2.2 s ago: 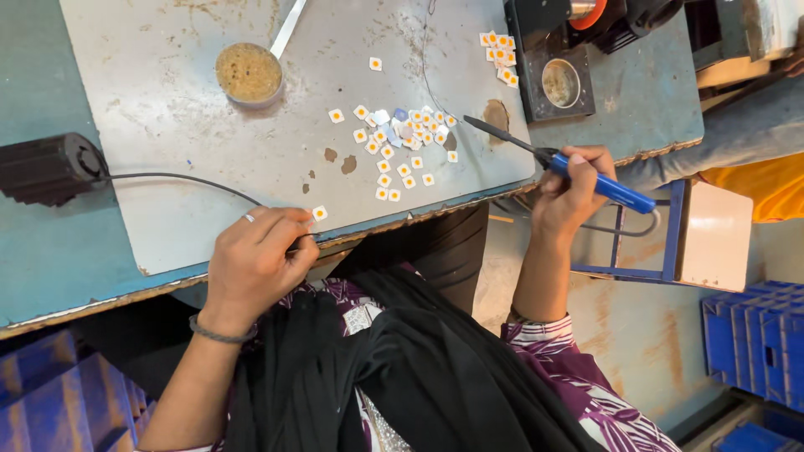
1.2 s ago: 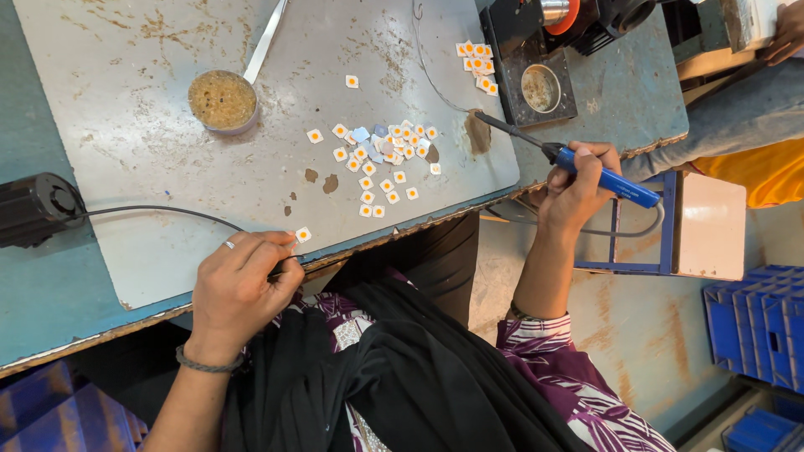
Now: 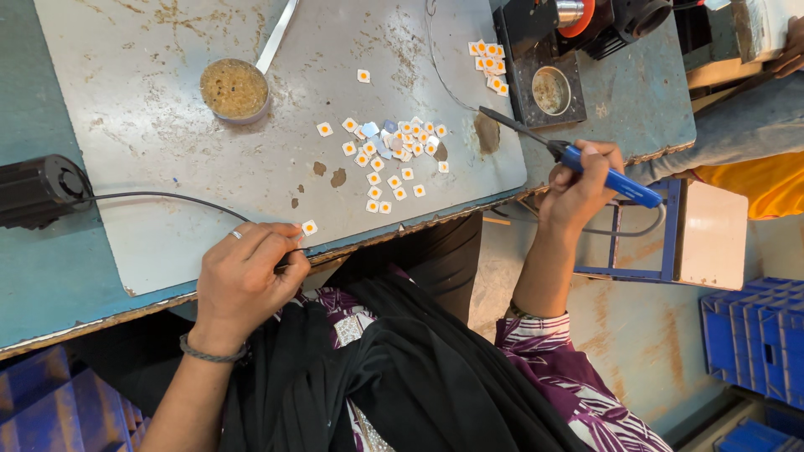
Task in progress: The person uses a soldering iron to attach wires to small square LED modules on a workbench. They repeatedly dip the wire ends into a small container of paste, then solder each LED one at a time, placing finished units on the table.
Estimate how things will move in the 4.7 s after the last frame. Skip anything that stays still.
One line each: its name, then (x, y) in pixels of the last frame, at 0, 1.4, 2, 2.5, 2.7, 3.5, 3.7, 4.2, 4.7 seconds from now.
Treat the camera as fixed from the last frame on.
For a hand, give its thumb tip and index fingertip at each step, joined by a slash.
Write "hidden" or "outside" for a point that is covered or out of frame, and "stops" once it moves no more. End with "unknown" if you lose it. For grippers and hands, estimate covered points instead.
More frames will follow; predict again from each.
blue-handled soldering iron: (569, 156) (478, 217) (434, 234) (435, 234) (437, 234) (435, 239) (433, 238) (422, 237) (434, 237)
small white square LED module: (309, 227) (299, 239) stops
black ribbed lamp housing with cable: (41, 191) (38, 228) (53, 228) (57, 230) (58, 231) (48, 231) stops
left hand: (292, 246)/(288, 251) (292, 255)/(290, 247) (293, 262)/(287, 253) stops
right hand: (594, 150)/(585, 154) (502, 205)/(497, 204) (447, 230)/(445, 222) (449, 229)/(447, 220) (452, 228)/(450, 217) (446, 237)/(447, 222) (443, 233)/(446, 225) (429, 233)/(431, 225) (444, 233)/(445, 220)

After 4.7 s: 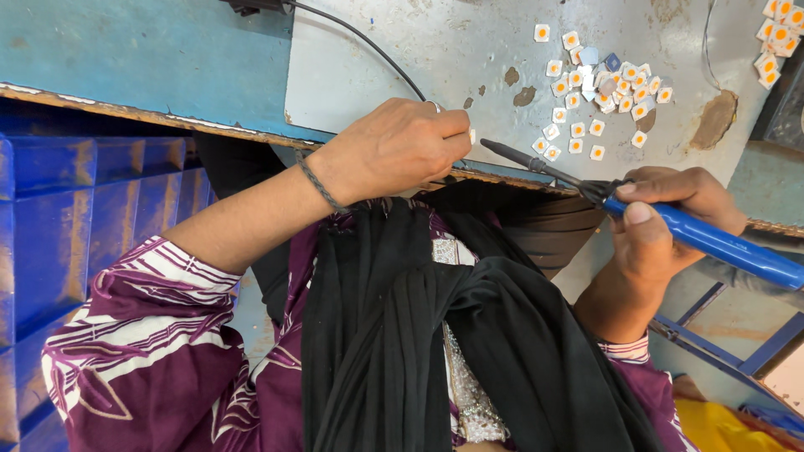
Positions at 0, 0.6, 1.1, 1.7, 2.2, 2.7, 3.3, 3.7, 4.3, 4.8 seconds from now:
blue-handled soldering iron: (616, 203) (595, 196) (602, 195) (645, 206) outside (788, 195) (784, 187) outside (766, 182) (519, 112)
black ribbed lamp housing with cable: (258, 5) (265, 7) (265, 8) (263, 5) outside outside outside outside outside outside
left hand: (448, 157)/(441, 149) (450, 152)/(441, 146) (448, 153)/(439, 145) (448, 153)/(441, 145) (444, 158)/(446, 147) (449, 156)/(449, 146) (453, 155)/(450, 146) (450, 156)/(452, 146) (462, 146)/(460, 133) (440, 141)/(439, 130)
right hand: (639, 204)/(638, 191) (616, 195)/(615, 188) (628, 196)/(622, 189) (686, 209)/(678, 201) outside outside outside outside outside/(800, 165) (493, 133)/(498, 125)

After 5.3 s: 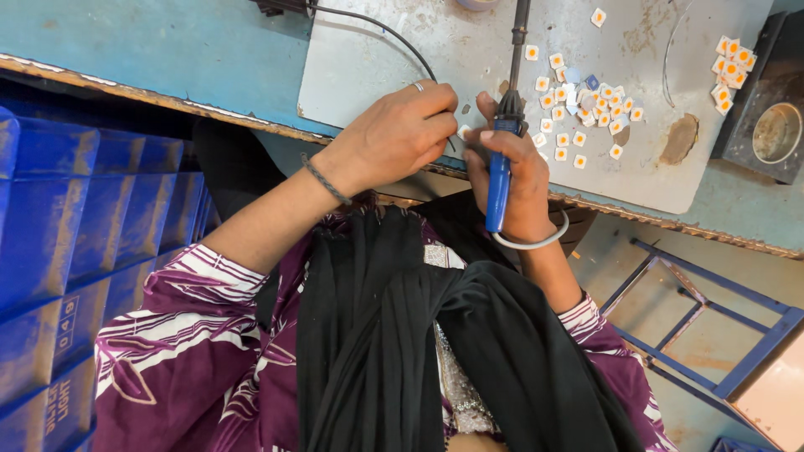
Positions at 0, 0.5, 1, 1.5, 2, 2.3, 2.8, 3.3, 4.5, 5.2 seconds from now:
blue-handled soldering iron: (506, 126) (507, 122) (517, 113) (513, 105) (510, 106) (509, 105) (512, 104) (511, 107) (508, 106) (504, 112)
black ribbed lamp housing with cable: (284, 5) outside outside outside outside outside outside outside outside outside
left hand: (442, 143)/(443, 133) (454, 141)/(449, 131) (451, 149)/(462, 141) (446, 152)/(454, 140) (450, 144)/(466, 136) (455, 145)/(463, 134) (452, 145)/(454, 134) (452, 150)/(452, 142) (447, 136)/(444, 129) (448, 149)/(449, 138)
right hand: (469, 147)/(490, 134) (465, 146)/(491, 129) (469, 144)/(501, 118) (469, 137)/(499, 111) (478, 140)/(499, 114) stops

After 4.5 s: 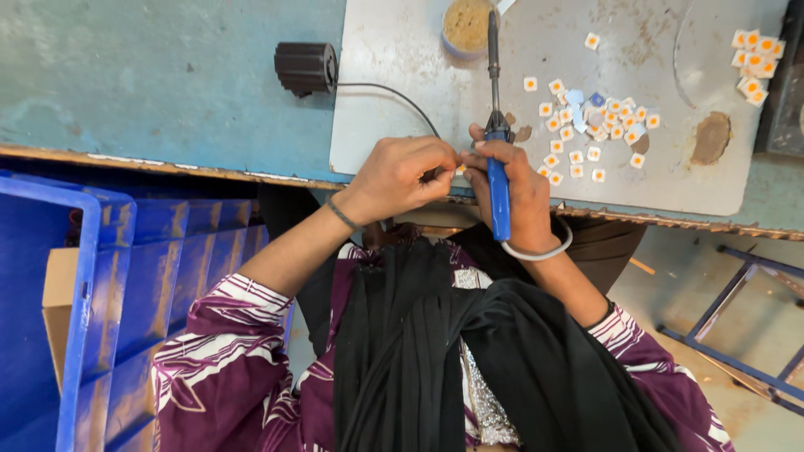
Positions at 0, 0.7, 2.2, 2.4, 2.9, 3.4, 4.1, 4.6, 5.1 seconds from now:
blue-handled soldering iron: (499, 137) (496, 142) (502, 138) (506, 134) (535, 137) (620, 175) (554, 212) (542, 208) (550, 207)
right hand: (468, 169)/(485, 147) (470, 172)/(485, 147) (473, 173)/(491, 150) (472, 170)/(493, 149) (496, 169)/(521, 144) (612, 211)/(639, 163) (557, 208)/(557, 199) (545, 205)/(545, 199) (555, 206)/(555, 195)

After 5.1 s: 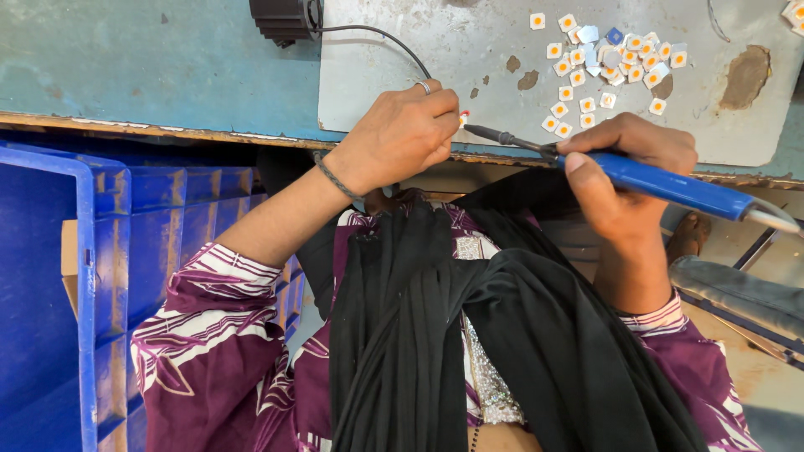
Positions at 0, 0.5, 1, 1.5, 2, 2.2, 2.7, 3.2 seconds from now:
blue-handled soldering iron: (569, 159) (551, 155) (567, 158) (551, 153) (575, 152) (566, 152) (554, 146) (605, 147)
right hand: (575, 158)/(576, 145) (554, 149)/(554, 146) (575, 156)/(574, 145) (554, 147)/(555, 145) (579, 147)/(576, 142) (571, 146)/(569, 145) (557, 140)/(556, 138) (620, 145)/(615, 136)

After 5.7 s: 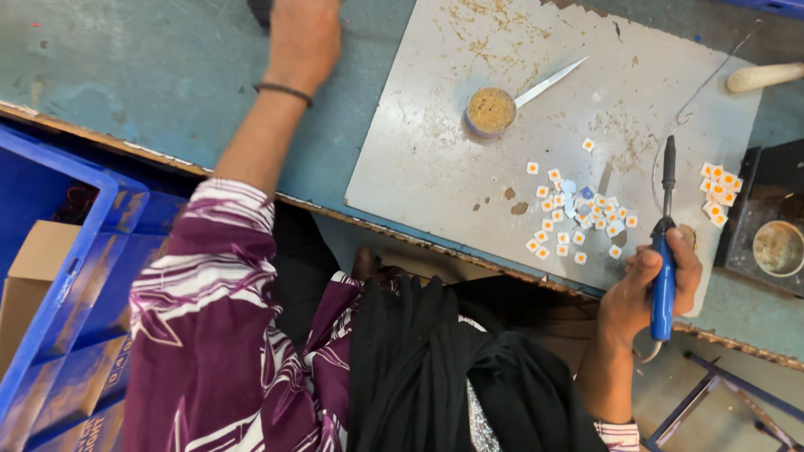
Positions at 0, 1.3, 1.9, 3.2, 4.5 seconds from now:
blue-handled soldering iron: (663, 241) (692, 255) (689, 257) (672, 261) (667, 262)
black ribbed lamp housing with cable: hidden (357, 29) (365, 34) (369, 54) (369, 68)
left hand: (335, 18)/(342, 4) (507, 31)/(506, 32) (513, 73)/(520, 76) (477, 71)/(476, 78) (509, 91)/(505, 91)
right hand: (647, 254)/(668, 239) (676, 275)/(697, 257) (675, 278)/(691, 260) (660, 280)/(679, 262) (656, 282)/(673, 265)

